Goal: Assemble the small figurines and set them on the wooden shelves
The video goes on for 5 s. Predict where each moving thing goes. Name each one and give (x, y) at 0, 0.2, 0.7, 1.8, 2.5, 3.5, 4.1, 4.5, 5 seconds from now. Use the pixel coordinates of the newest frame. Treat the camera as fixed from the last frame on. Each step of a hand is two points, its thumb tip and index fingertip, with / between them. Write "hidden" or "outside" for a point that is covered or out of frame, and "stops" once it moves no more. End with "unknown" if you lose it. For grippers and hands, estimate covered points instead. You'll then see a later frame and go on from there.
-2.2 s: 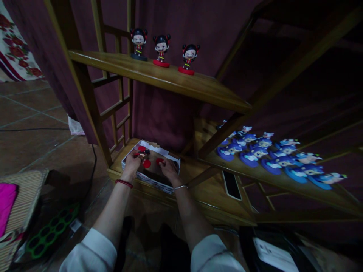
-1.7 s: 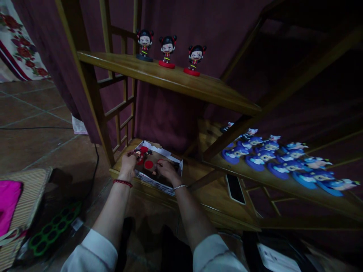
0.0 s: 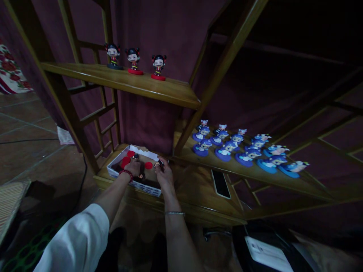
round red figurine base: hidden hidden (143, 164) (144, 168) (149, 166) (151, 164) stops
left hand: (141, 171)/(143, 168) (139, 168)/(141, 166) (148, 167)/(144, 164) (142, 164)/(146, 162) (147, 166)/(149, 161) (148, 165)/(152, 159) stops

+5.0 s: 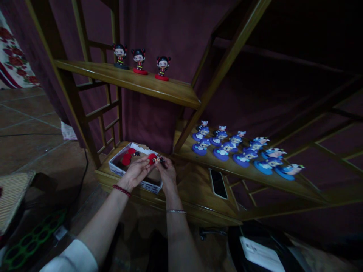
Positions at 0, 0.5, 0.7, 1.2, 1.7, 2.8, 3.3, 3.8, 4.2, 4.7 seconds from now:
right hand: (156, 161)/(160, 158) (156, 162)/(157, 157) (155, 163)/(156, 157) (156, 163)/(153, 158) stops

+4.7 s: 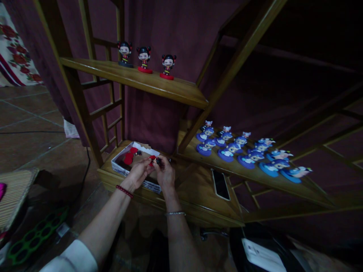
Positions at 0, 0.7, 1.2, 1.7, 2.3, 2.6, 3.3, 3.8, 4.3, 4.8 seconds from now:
black-haired figurine with tan face: (158, 161) (155, 167) (147, 169) (138, 177) (135, 177) (137, 180) (143, 186) (147, 185) (143, 185) (144, 183)
round red figurine base: (153, 159) (150, 166) (141, 171) (128, 182) (127, 189) (130, 191) (138, 195) (140, 196) (137, 197) (137, 196)
left hand: (151, 160)/(154, 158) (149, 166)/(150, 163) (140, 170)/(143, 167) (128, 176)/(134, 174) (127, 180)/(133, 179) (128, 183)/(134, 181) (137, 188)/(140, 181) (133, 191)/(139, 188) (132, 196)/(139, 192) (132, 192)/(133, 192)
right hand: (155, 163)/(156, 158) (154, 168)/(152, 163) (148, 175)/(142, 168) (138, 187)/(130, 173) (133, 186)/(128, 167) (131, 189)/(130, 168) (139, 191)/(132, 173) (144, 194)/(137, 175) (141, 194)/(136, 173) (140, 191)/(136, 175)

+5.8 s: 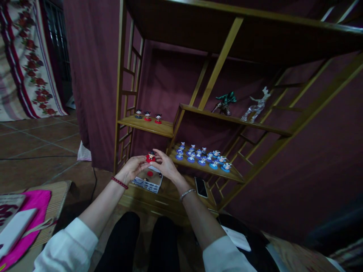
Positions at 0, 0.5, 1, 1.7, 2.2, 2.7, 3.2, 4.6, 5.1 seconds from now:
black-haired figurine with tan face: (151, 155) (151, 151) (151, 146) (151, 133) (151, 126) (152, 124) (151, 123) (151, 123) (145, 120)
round red figurine base: (150, 160) (150, 157) (149, 151) (150, 138) (150, 131) (151, 129) (150, 128) (150, 128) (145, 124)
left hand: (147, 159)/(150, 157) (147, 156)/(150, 154) (146, 149)/(145, 148) (149, 143)/(147, 136) (149, 136)/(147, 128) (150, 132)/(147, 126) (150, 131)/(147, 127) (153, 128)/(147, 127) (148, 123)/(141, 124)
right hand: (150, 163)/(152, 150) (149, 159)/(150, 149) (148, 153)/(150, 143) (148, 140)/(150, 132) (146, 132)/(149, 126) (148, 129)/(151, 122) (149, 130)/(152, 121) (157, 129)/(153, 124) (157, 129)/(153, 124)

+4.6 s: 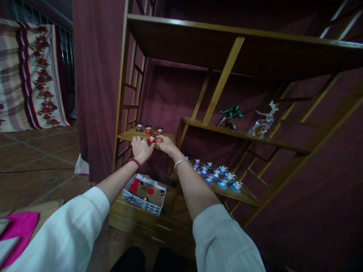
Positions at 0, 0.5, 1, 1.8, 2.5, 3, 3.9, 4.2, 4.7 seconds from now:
black-haired figurine with tan face: (152, 138) (146, 135) (139, 131) (137, 129) stops
round red figurine base: (151, 143) (145, 139) hidden hidden hidden hidden hidden hidden (136, 134)
left hand: (153, 143)/(147, 142) (148, 138)/(141, 138) (141, 135)/(134, 134) (142, 133)/(133, 132) (141, 133)/(133, 133) (140, 133)/(132, 133) (140, 134)/(132, 134) (139, 134)/(132, 134) (135, 134)/(133, 134)

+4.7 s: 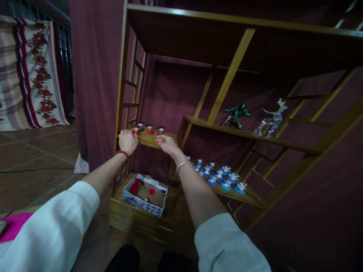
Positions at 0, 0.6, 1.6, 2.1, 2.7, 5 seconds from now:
small dark-haired figurine: (147, 199) (147, 199) hidden hidden hidden (160, 192)
left hand: (136, 133)/(133, 134) (139, 160)/(139, 146) (145, 198)/(145, 197) (145, 195)/(145, 195) (145, 193)/(145, 192) (152, 193)/(153, 191)
right hand: (159, 143)/(156, 138) (158, 146)/(153, 141) (152, 197)/(149, 197) (148, 201)/(143, 197) (146, 198)/(144, 197) (159, 197)/(156, 195)

